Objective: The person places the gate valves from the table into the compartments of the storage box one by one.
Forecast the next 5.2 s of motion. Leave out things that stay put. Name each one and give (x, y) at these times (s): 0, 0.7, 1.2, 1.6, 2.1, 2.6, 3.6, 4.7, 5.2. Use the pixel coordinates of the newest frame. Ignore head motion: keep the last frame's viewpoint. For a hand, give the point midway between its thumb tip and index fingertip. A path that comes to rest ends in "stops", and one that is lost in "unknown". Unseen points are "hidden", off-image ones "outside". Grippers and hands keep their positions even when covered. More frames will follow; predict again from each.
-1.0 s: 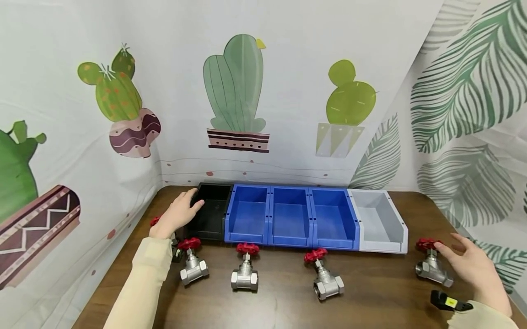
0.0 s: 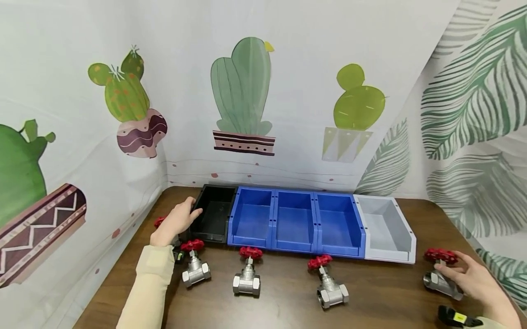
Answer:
steel gate valve with red handwheel: (441, 274) (441, 275) (440, 272) (432, 264) (432, 261) (433, 257) (390, 227) (375, 224) (374, 224)
right hand: (449, 260) (444, 259) (443, 255) (434, 246) (435, 242) (435, 236) (389, 215) (376, 213) (375, 216)

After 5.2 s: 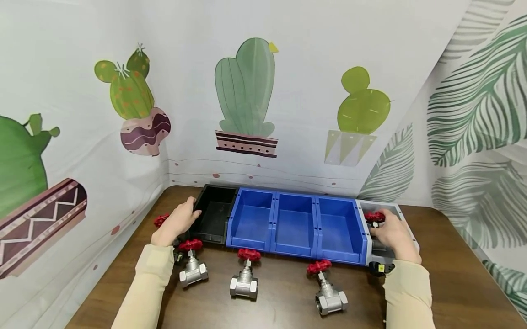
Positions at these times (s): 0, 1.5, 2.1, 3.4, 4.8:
right hand: (377, 222) (380, 224) (384, 217) (333, 253) (317, 273)

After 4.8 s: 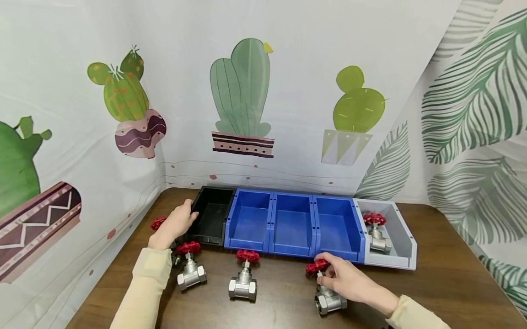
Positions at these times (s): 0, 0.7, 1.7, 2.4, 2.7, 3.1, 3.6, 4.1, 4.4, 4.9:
steel gate valve with red handwheel: (325, 289) (325, 289) (335, 264) (339, 232) (338, 229) (334, 229) stops
right hand: (316, 272) (318, 274) (329, 247) (336, 217) (337, 214) (333, 215) (331, 219) (330, 216) (330, 217) (333, 218)

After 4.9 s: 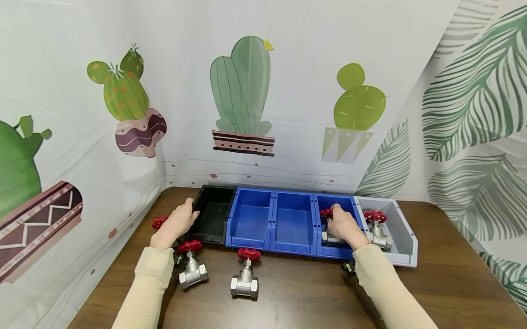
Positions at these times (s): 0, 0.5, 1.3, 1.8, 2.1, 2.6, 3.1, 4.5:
right hand: (334, 216) (334, 214) (332, 213) (313, 219) (295, 226) (261, 251) (251, 256) (242, 269)

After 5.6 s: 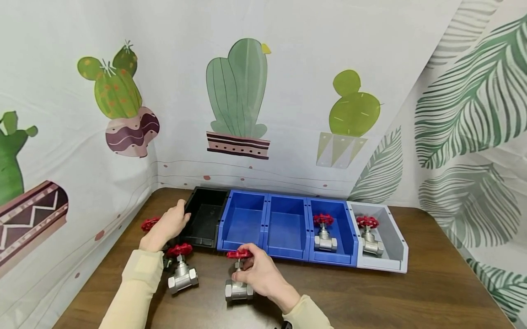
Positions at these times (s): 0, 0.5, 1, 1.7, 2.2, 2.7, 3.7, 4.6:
steel gate valve with red handwheel: (239, 278) (251, 254) (274, 224) (281, 217) (283, 223) (283, 220) (279, 225) (280, 225)
right hand: (235, 267) (248, 243) (272, 214) (280, 206) (283, 211) (284, 210) (284, 213) (278, 216)

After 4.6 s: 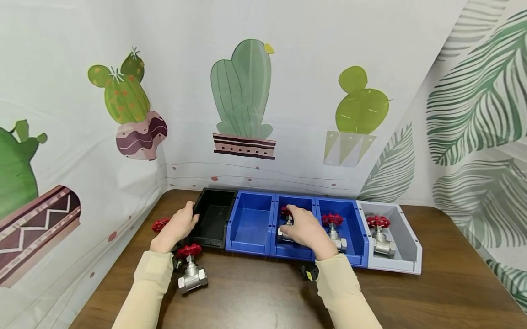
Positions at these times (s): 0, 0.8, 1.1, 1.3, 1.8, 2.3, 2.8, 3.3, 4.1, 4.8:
left hand: (196, 211) (196, 211) (196, 211) (196, 211) (196, 212) (196, 212) (198, 210) (193, 214) (193, 243) (190, 255)
right hand: (285, 216) (344, 213) (383, 211) (414, 214) (436, 224) (421, 225) (410, 224) stops

